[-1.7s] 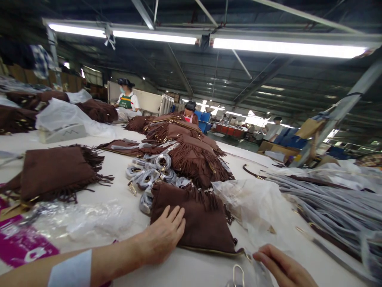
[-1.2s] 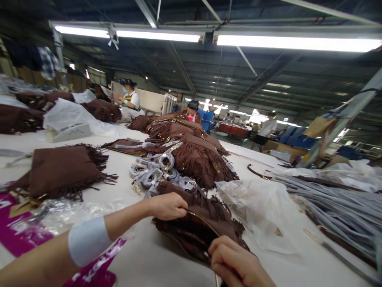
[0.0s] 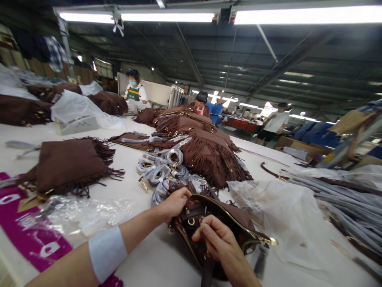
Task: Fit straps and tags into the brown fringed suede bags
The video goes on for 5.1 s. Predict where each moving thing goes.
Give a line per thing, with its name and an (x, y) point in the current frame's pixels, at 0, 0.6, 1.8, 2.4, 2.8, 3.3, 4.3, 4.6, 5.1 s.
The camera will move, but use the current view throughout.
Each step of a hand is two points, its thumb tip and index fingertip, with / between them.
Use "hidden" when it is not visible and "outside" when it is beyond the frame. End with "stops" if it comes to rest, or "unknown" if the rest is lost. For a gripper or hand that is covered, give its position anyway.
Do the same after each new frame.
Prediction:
brown fringed suede bag: (212, 231) (215, 230) (225, 234) (231, 236) (225, 233) (222, 228) stops
left hand: (188, 205)/(192, 200) (190, 204)/(192, 200) (203, 229)/(218, 220) (226, 245)/(220, 248) (219, 236)/(216, 242) (217, 235)/(214, 239) (209, 229)/(203, 234) (210, 230)/(203, 236) (207, 228)/(202, 235)
right hand: (201, 224)/(201, 237) (194, 230)/(198, 245) (213, 219)/(208, 224) (235, 205)/(227, 204) (241, 208)/(230, 205) (228, 208)/(220, 205) (218, 223)/(213, 228) (215, 224)/(212, 228) (212, 226)/(209, 233)

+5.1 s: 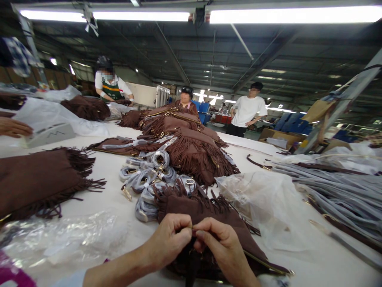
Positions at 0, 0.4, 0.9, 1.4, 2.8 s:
brown fringed suede bag: (206, 231) (206, 230) (203, 232) (202, 228) (193, 218)
left hand: (190, 233)/(185, 242) (194, 230)/(189, 243) (194, 227)/(188, 239) (177, 253)/(192, 246) (175, 245)/(177, 251)
right hand: (195, 230)/(193, 238) (196, 230)/(194, 239) (203, 235)/(198, 235) outside outside/(264, 266)

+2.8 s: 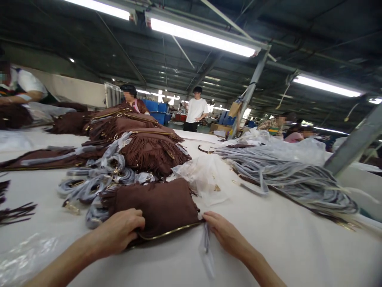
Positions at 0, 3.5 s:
brown fringed suede bag: (154, 209) (177, 217)
left hand: (135, 234)/(137, 238) (91, 208)/(99, 209)
right hand: (217, 227)/(205, 220) (197, 188)/(195, 194)

